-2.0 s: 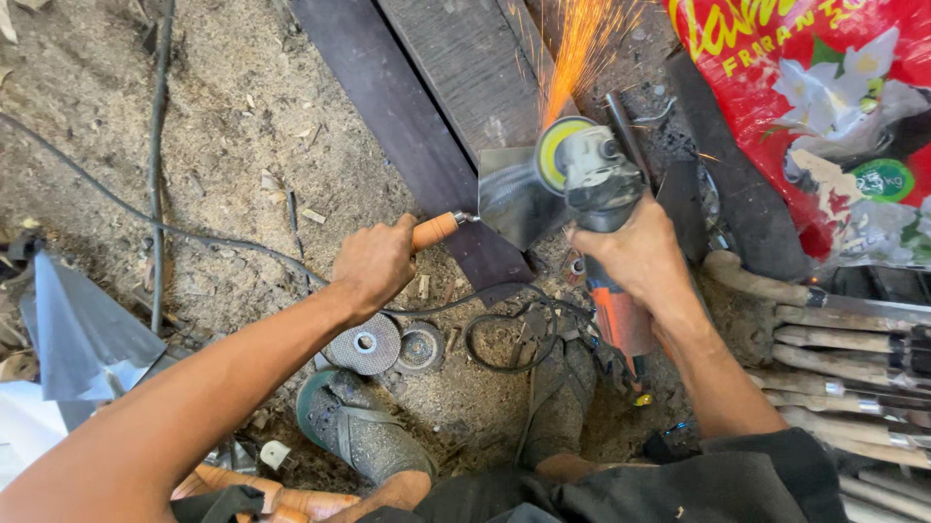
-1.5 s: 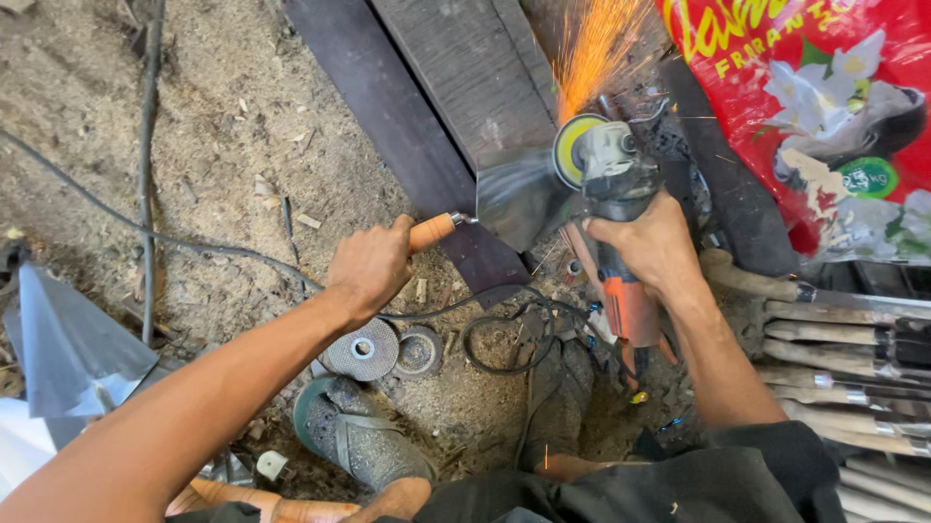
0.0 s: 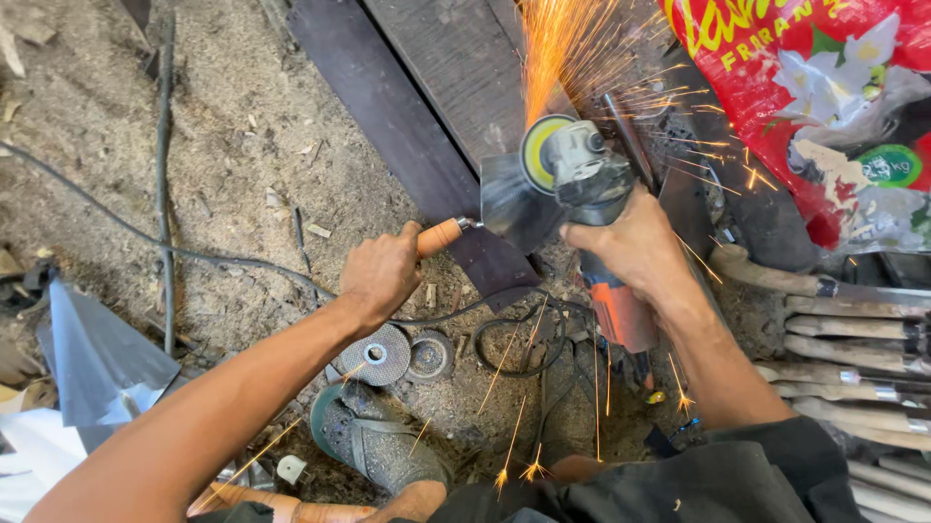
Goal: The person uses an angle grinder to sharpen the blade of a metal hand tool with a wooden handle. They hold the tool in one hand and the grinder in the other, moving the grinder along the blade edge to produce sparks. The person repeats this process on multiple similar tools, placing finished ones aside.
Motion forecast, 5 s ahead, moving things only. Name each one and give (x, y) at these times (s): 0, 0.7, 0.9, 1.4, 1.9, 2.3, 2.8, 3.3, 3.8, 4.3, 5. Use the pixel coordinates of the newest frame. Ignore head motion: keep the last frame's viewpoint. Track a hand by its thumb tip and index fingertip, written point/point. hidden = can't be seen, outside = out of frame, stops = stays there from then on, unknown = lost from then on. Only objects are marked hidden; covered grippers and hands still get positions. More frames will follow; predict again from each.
pointed steel trowel with wooden handle: (495, 212) (484, 190) (474, 187) stops
orange and black angle grinder: (598, 212) (670, 191) (634, 204) (585, 249) (613, 228) (594, 233) (564, 254) (648, 189) (565, 234) (574, 215) (583, 204)
left hand: (406, 261)/(409, 239) (398, 225)/(398, 219) (386, 223)/(386, 214) (378, 219)/(385, 212) (377, 220)/(387, 210) (372, 220)/(381, 213) (371, 219)/(379, 217) (379, 219)/(387, 212) (375, 217)/(382, 216) (391, 214)/(390, 210) (396, 224)/(398, 207)
right hand: (567, 234)/(580, 204) (642, 206)/(657, 176) (608, 225)/(623, 191) (564, 276)/(581, 233) (590, 250)/(603, 216) (568, 261)/(582, 224) (546, 282)/(569, 228) (612, 215)/(621, 191) (544, 263)/(558, 222) (547, 242)/(573, 187) (561, 232)/(596, 198)

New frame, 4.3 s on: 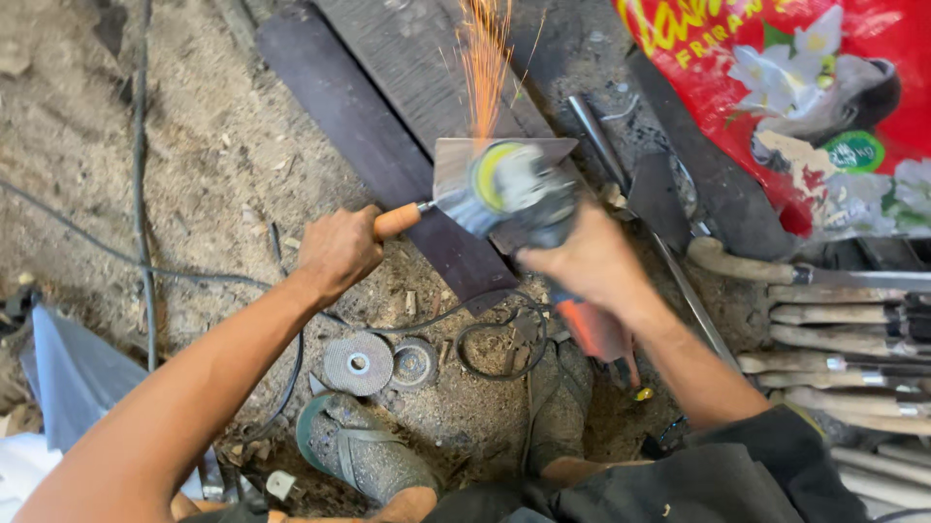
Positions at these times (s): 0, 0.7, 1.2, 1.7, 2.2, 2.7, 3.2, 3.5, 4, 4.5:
pointed steel trowel with wooden handle: (454, 195) (453, 199) (419, 129) (281, 63) stops
orange and black angle grinder: (548, 225) (558, 214) (665, 205) (688, 231) (741, 264) (713, 328) (685, 355) (687, 314) (723, 310) hidden
left hand: (372, 234)/(371, 230) (378, 243)/(379, 226) (402, 220)/(379, 211) (630, 374)/(630, 300) (680, 332)/(666, 270) (649, 349)/(680, 288) (632, 398)/(647, 354) (639, 384)/(646, 325) (626, 320)/(619, 294) unknown
right hand: (524, 253)/(546, 198) (539, 243)/(571, 206) (637, 212)/(644, 187) (688, 225)/(659, 224) (760, 294)/(738, 259) (719, 329)/(671, 304) (671, 342)/(660, 343) (669, 322)/(674, 315) (624, 314)/(615, 276) outside

